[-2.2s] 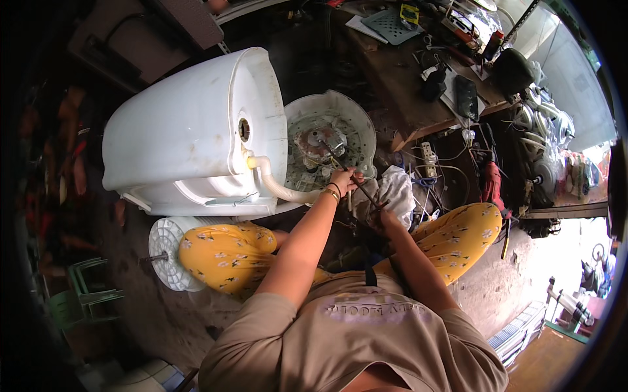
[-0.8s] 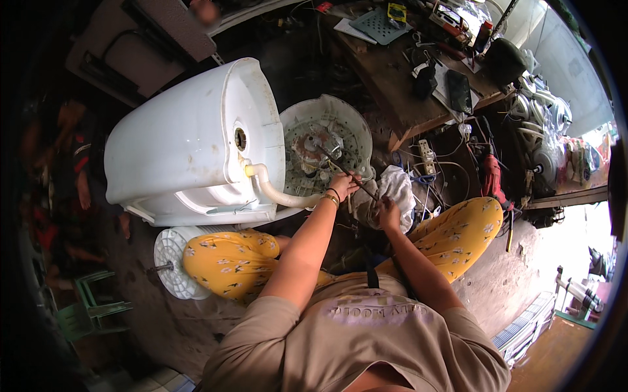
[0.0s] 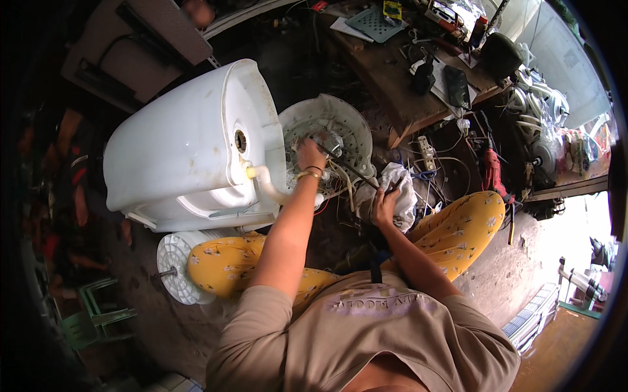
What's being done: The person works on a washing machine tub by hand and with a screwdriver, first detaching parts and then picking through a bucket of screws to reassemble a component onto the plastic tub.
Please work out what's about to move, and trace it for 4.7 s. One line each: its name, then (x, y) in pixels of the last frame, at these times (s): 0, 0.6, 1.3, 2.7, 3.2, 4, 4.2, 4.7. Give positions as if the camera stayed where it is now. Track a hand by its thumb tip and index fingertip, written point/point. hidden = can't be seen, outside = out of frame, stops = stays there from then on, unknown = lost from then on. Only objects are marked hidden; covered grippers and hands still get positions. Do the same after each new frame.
black T-handle socket wrench: (355, 171) (354, 165) (360, 160) (353, 158) (355, 157) (351, 161) (352, 164) (472, 145)
left hand: (323, 156)/(315, 143) (312, 153)/(311, 141) (312, 152)/(308, 139) (311, 155)/(308, 142) (311, 155)/(309, 142) (311, 154)/(309, 143) (312, 154)/(310, 143) (312, 147)/(311, 142)
right hand: (382, 188)/(394, 186) (386, 174)/(400, 177) (397, 187)/(396, 159) (382, 187)/(381, 171) (383, 186)/(381, 171) (382, 190)/(379, 178) (382, 193)/(379, 177) (486, 179)/(479, 168)

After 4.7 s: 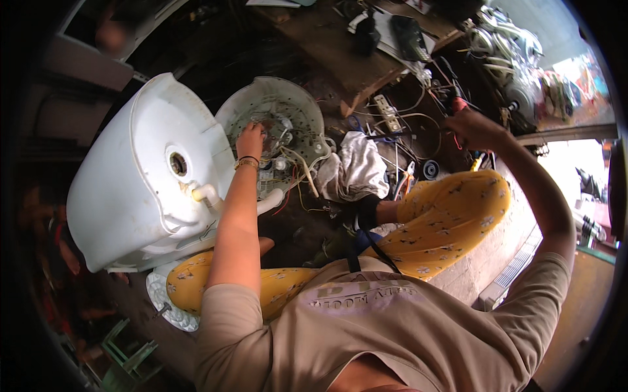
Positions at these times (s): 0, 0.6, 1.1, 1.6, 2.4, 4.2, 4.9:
black T-handle socket wrench: (442, 106) (447, 179) (443, 177) (443, 177) (443, 177) hidden hidden
dark metal T-handle socket wrench: hidden hidden hidden hidden (407, 150) (316, 152) (308, 160)
right hand: (463, 141)/(452, 130) (456, 200)/(455, 196) (381, 177)/(387, 166) (390, 193)/(397, 183) (419, 158)/(416, 155) (351, 174)/(351, 169) (337, 178)/(336, 173)

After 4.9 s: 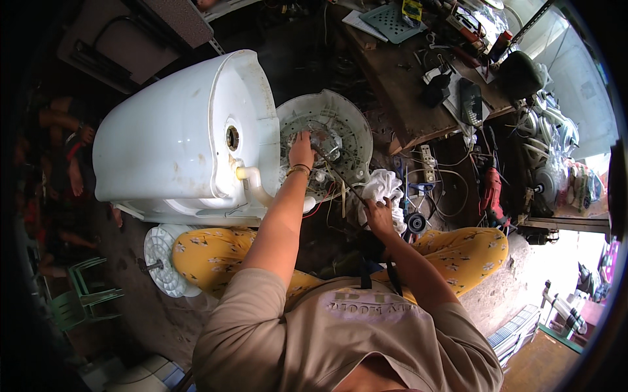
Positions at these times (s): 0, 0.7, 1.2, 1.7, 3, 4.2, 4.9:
dark metal T-handle socket wrench: (345, 182) (338, 177) (351, 189) (357, 189) (347, 171) (364, 178) (515, 217)
left hand: (312, 150)/(308, 136) (311, 150)/(308, 136) (342, 168)/(341, 165) (344, 165)/(342, 165) (309, 149)/(310, 132) (316, 150)/(316, 128) (316, 208)/(314, 196)
right hand: (366, 208)/(367, 202) (361, 200)/(358, 201) (383, 191)/(365, 195) (385, 203)/(393, 192) (369, 211)/(370, 181) (400, 209)/(391, 185) (520, 227)/(514, 219)

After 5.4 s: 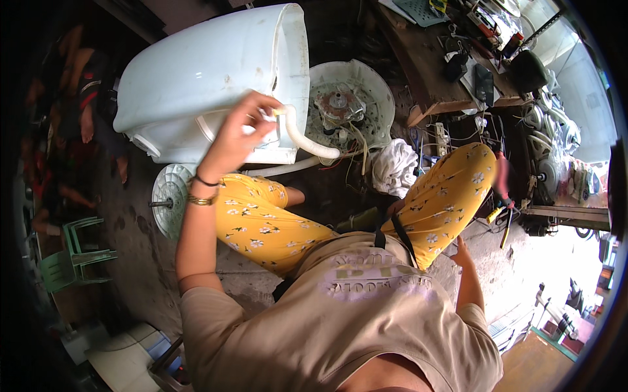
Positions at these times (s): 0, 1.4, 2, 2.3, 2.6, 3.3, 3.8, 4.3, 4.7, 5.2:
left hand: (277, 129)/(281, 112) (359, 175)/(359, 165) (362, 194)/(364, 178) (359, 190)/(363, 172) (362, 194)/(368, 176) (369, 205)/(374, 202) (356, 177)/(348, 167) (350, 194)/(348, 179) (324, 181)/(330, 175) (112, 126)/(118, 128)
right hand: (457, 251)/(461, 235) (368, 177)/(361, 172) (332, 140)/(332, 125) (339, 140)/(337, 136) (357, 113)/(353, 112) (371, 201)/(370, 196) (358, 199)/(354, 195) (351, 176)/(362, 165) (331, 44)/(336, 36) (248, 23)/outside

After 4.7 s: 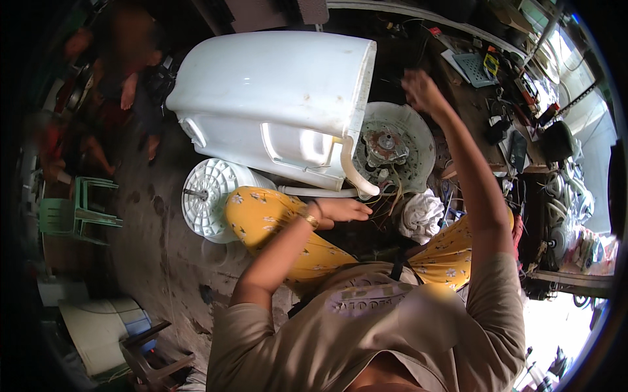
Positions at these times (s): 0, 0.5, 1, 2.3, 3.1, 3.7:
large white plastic washer tub: (275, 106) (277, 96) (299, 90) (384, 97) (396, 88) (407, 107)
long white corrugated drain hose: (306, 192) (306, 192) (306, 192) (306, 192) (311, 197) (297, 208)
left hand: (370, 215)/(374, 211) (172, 94)/(176, 99) (183, 46)/(188, 46) outside (346, 204)/(345, 185) (297, 212)/(298, 204)
right hand: (408, 91)/(412, 84) (343, 48)/(387, 31) (422, 61)/(429, 69) (423, 60)/outside (471, 47)/(477, 15) (502, 72)/(512, 45)

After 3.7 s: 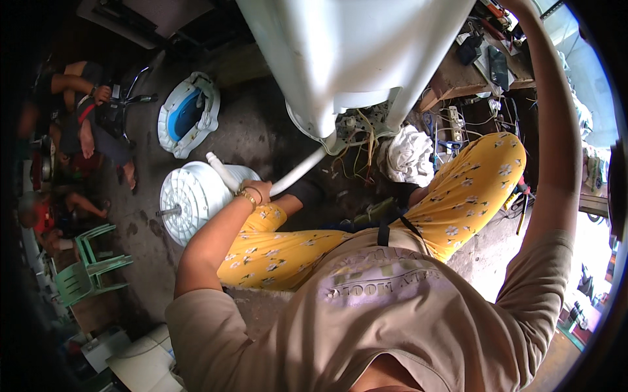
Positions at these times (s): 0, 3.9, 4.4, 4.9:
large white plastic washer tub: (348, 44) (360, 54) (336, 63) (321, 46)
long white corrugated drain hose: (269, 190) (275, 167) stops
left hand: (269, 196)/(268, 187) (199, 43)/(225, 33) (167, 44)/(187, 23) (166, 24)/(170, 2)

